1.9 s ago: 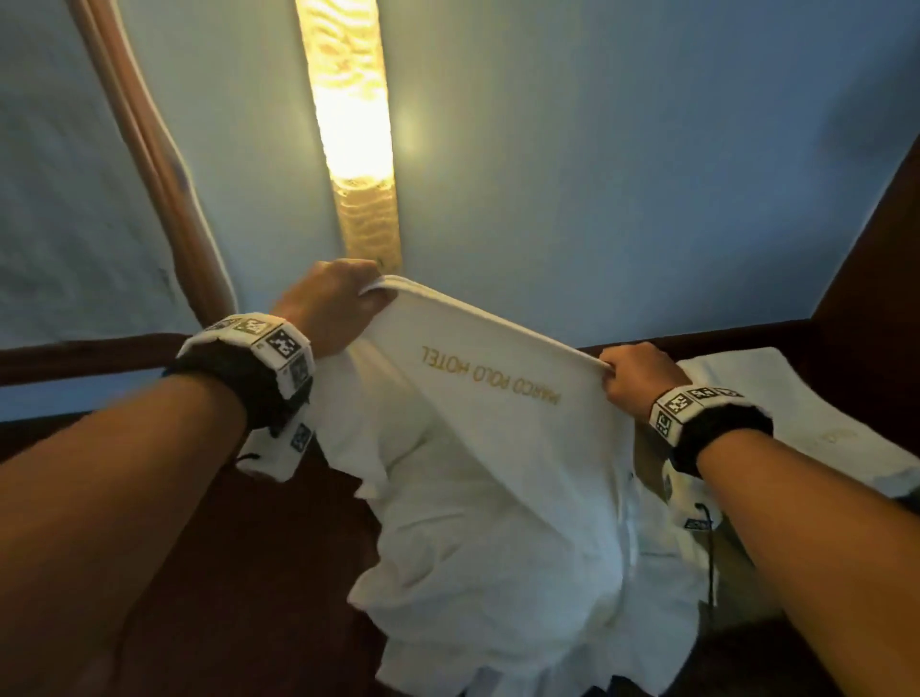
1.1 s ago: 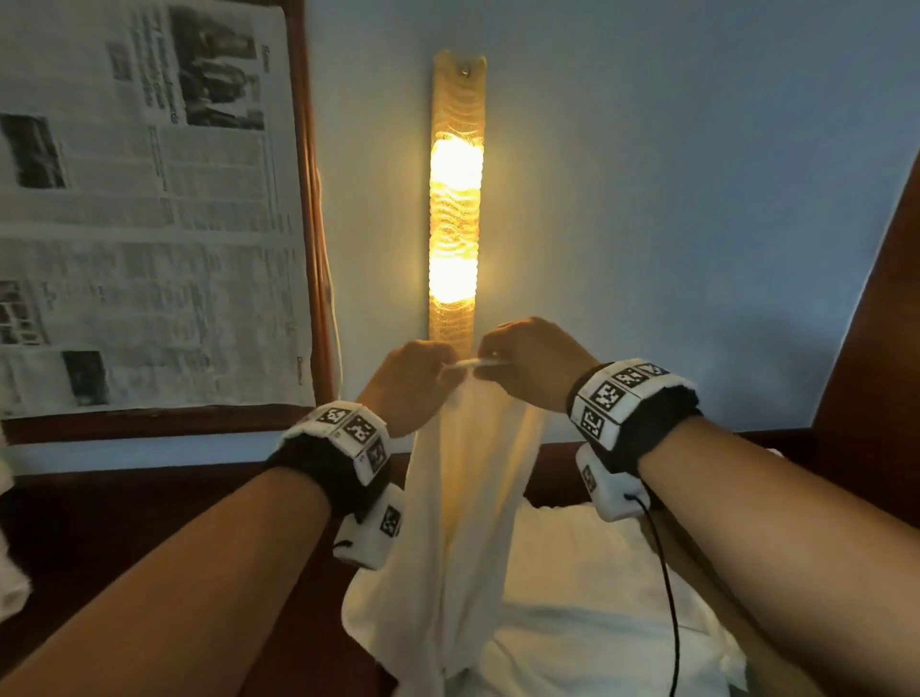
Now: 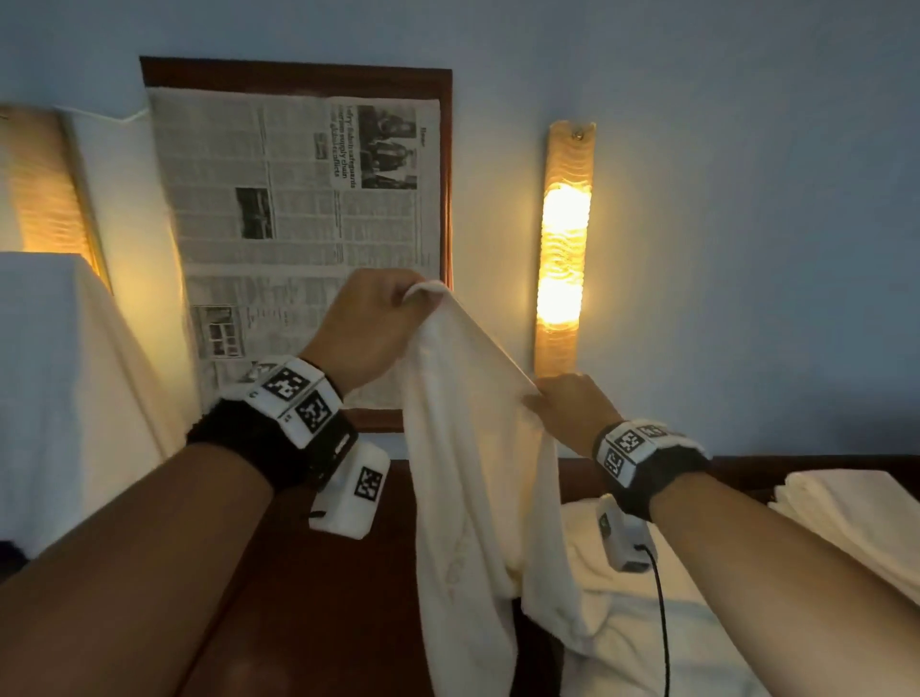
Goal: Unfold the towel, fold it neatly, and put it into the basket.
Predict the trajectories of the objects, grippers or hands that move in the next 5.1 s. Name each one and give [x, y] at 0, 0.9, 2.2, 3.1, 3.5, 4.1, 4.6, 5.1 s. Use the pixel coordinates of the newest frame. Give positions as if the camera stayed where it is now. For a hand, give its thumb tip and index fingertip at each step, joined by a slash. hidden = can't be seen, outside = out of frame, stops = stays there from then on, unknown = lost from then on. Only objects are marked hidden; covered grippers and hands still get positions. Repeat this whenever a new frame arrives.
white hotel towel with gold lettering: [474, 496] [400, 520] [514, 582] [494, 629] [488, 690] [375, 695] [351, 671] [390, 686]
left hand: [434, 285]/[437, 312] [411, 298]/[424, 342] [506, 328]/[522, 369] [496, 318]/[527, 364] [498, 293]/[512, 349] [350, 354]/[378, 394] [360, 339]/[378, 389] [352, 361]/[377, 397]
right hand: [528, 394]/[531, 411] [439, 300]/[444, 313] [550, 421]/[566, 424] [536, 311]/[539, 340] [567, 451]/[568, 440] [518, 432]/[482, 430] [428, 429]/[424, 422] [563, 482]/[525, 483]

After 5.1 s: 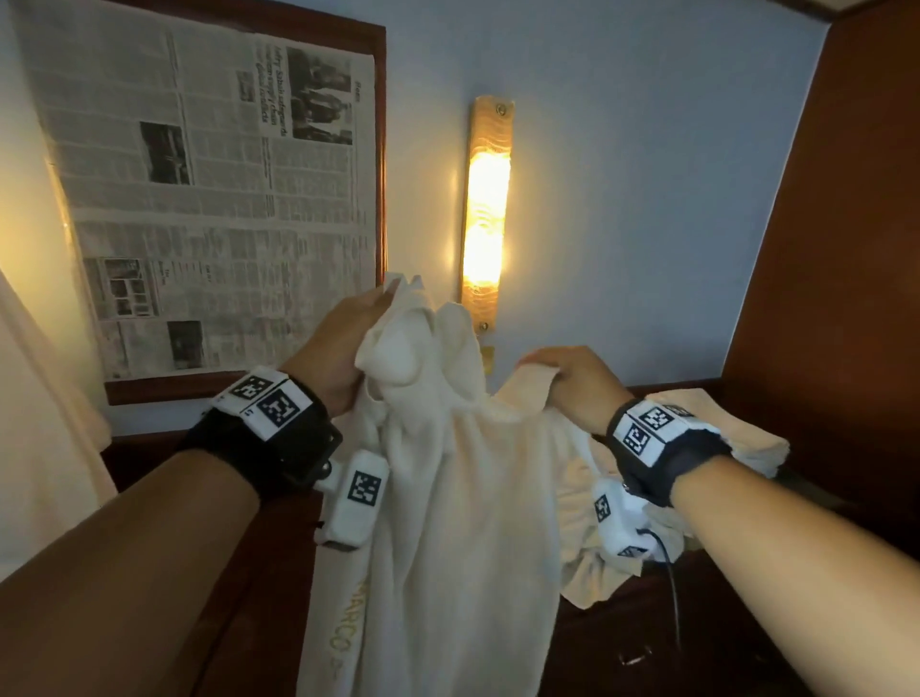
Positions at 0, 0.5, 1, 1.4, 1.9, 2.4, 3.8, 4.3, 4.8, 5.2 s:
white hotel towel with gold lettering: [446, 517] [450, 496] [428, 469] [447, 459] [401, 252] [412, 274] [516, 478] [451, 527] [527, 560] [507, 549]
left hand: [416, 280]/[426, 310] [412, 292]/[430, 303] [403, 257]/[414, 286] [392, 196]/[421, 230] [367, 0]/outside [401, 23]/[407, 33] [481, 223]/[493, 236] unknown
right hand: [539, 378]/[514, 380] [485, 320]/[504, 341] [580, 343]/[572, 343] [497, 164]/[486, 184] outside outside [524, 346]/[512, 350] [653, 571]/[661, 593] [592, 425]/[578, 427] [527, 384]/[521, 398]

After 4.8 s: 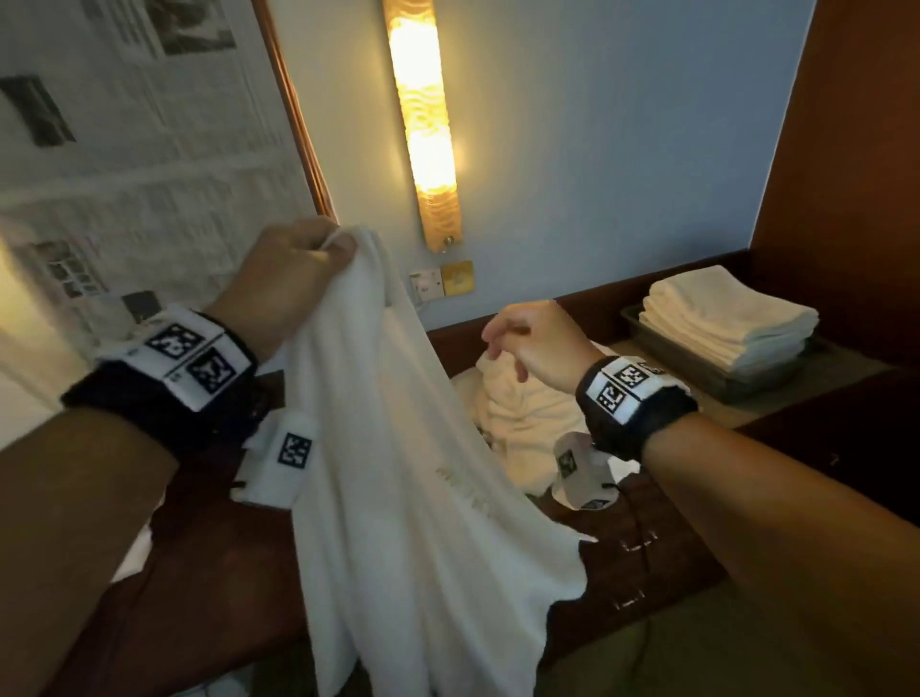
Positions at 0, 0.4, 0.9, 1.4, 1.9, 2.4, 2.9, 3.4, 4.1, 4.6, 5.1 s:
white hotel towel with gold lettering: [410, 503] [381, 496] [388, 461] [373, 537] [342, 460] [370, 342] [347, 285] [325, 281] [332, 301] [320, 389] [226, 492]
right hand: [507, 342]/[489, 346] [387, 314]/[393, 330] [565, 534]/[583, 563] [598, 486]/[601, 478] [347, 221]/[351, 234] outside outside outside outside [296, 84]/[285, 80] [204, 260]/[207, 250]

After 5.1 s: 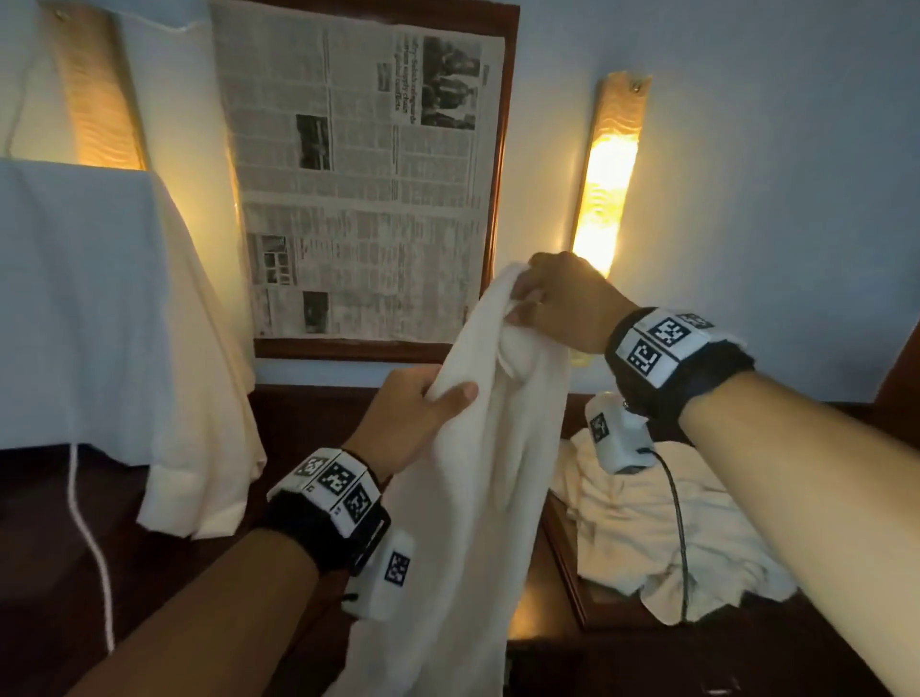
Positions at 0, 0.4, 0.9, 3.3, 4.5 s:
white hotel towel with gold lettering: [474, 503] [434, 486] [359, 516] [402, 519] [389, 542]
left hand: [480, 382]/[462, 403] [361, 528]/[340, 547] [161, 344]/[162, 357] [320, 443]/[300, 446] [337, 560]/[316, 531]
right hand: [511, 308]/[507, 300] [485, 253]/[487, 241] [535, 388]/[538, 389] [492, 446]/[509, 433] [475, 574]/[492, 536]

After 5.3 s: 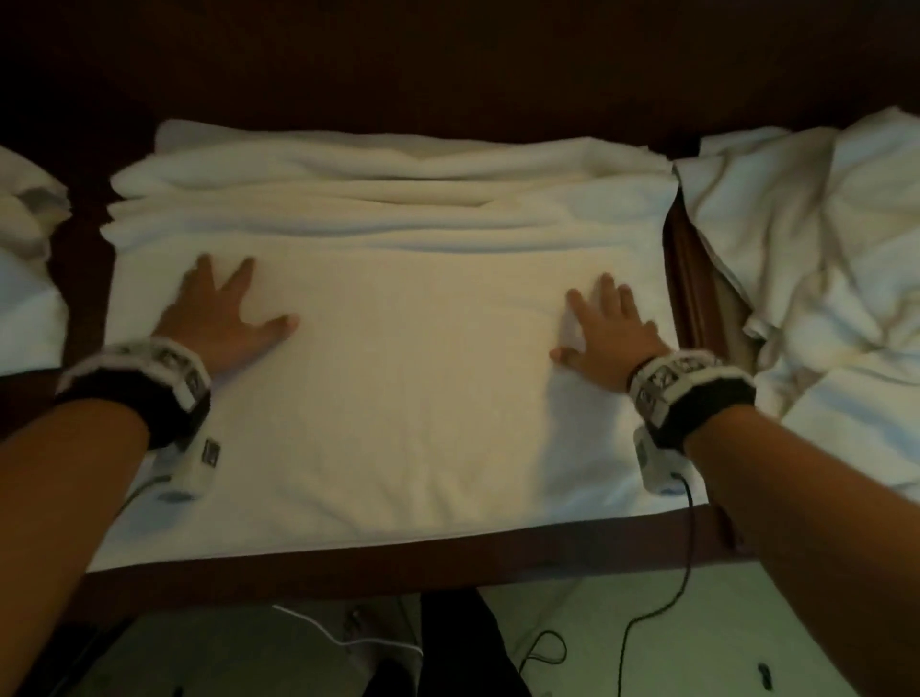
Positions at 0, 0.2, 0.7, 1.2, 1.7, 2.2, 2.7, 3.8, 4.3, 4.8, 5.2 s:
white hotel towel with gold lettering: [395, 352] [389, 346] [393, 384] [391, 421] [393, 414] [407, 339] [402, 326] [380, 379] [400, 378] [403, 381] [409, 409]
left hand: [303, 321]/[252, 262] [289, 516]/[262, 428] [161, 689]/[224, 580] [105, 656]/[122, 678] [73, 517]/[72, 566] [146, 333]/[169, 334] [277, 414]/[255, 357] [321, 529]/[295, 453] [348, 519]/[333, 451] [302, 509]/[286, 434] [267, 549]/[243, 466]
right hand: [552, 351]/[573, 289] [526, 519]/[543, 417] [618, 604]/[562, 534] [663, 613]/[652, 596] [701, 497]/[687, 500] [664, 322]/[654, 328] [553, 359]/[563, 314] [434, 519]/[444, 444] [466, 495]/[484, 420] [449, 496]/[465, 417] [511, 513]/[524, 444]

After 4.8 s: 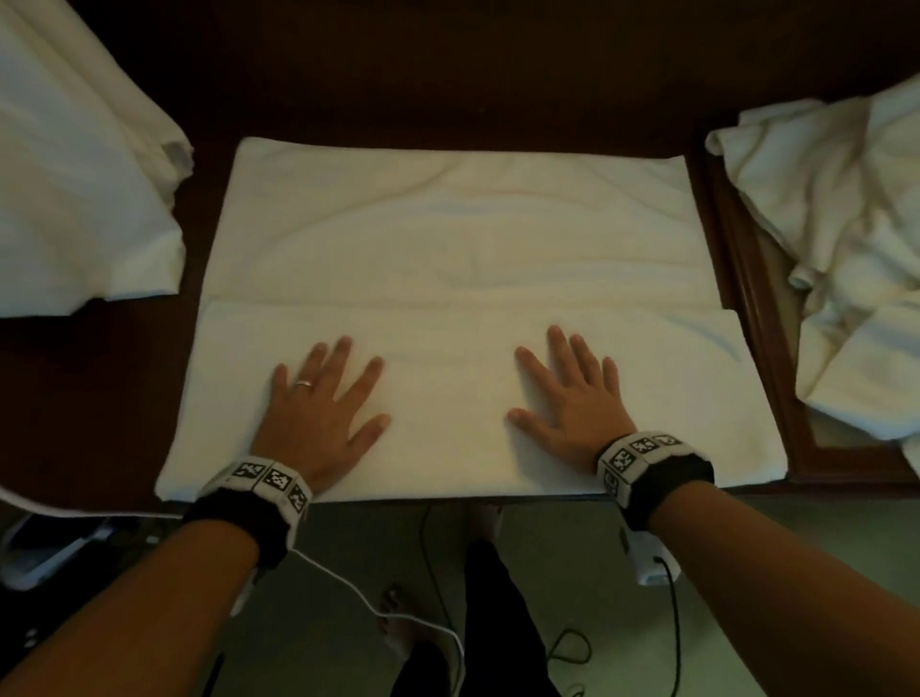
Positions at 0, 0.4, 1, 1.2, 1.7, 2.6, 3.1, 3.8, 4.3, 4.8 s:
white hotel towel with gold lettering: [467, 319] [472, 344] [468, 360] [464, 349] [472, 312] [468, 379] [470, 347] [476, 297] [500, 294] [476, 299]
left hand: [382, 413]/[367, 352] [351, 447]/[330, 378] [352, 254]/[341, 239] [353, 217]/[350, 189] [355, 184]/[343, 165] [310, 490]/[305, 452] [360, 398]/[387, 333] [383, 379]/[402, 331] [236, 362]/[291, 304] [346, 357]/[326, 306]
right hand: [513, 409]/[526, 345] [571, 429]/[580, 372] [620, 254]/[607, 239] [627, 215]/[609, 186] [622, 177]/[625, 161] [716, 451]/[706, 418] [680, 399]/[650, 333] [726, 386]/[693, 321] [530, 376]/[484, 326] [508, 387]/[511, 331]

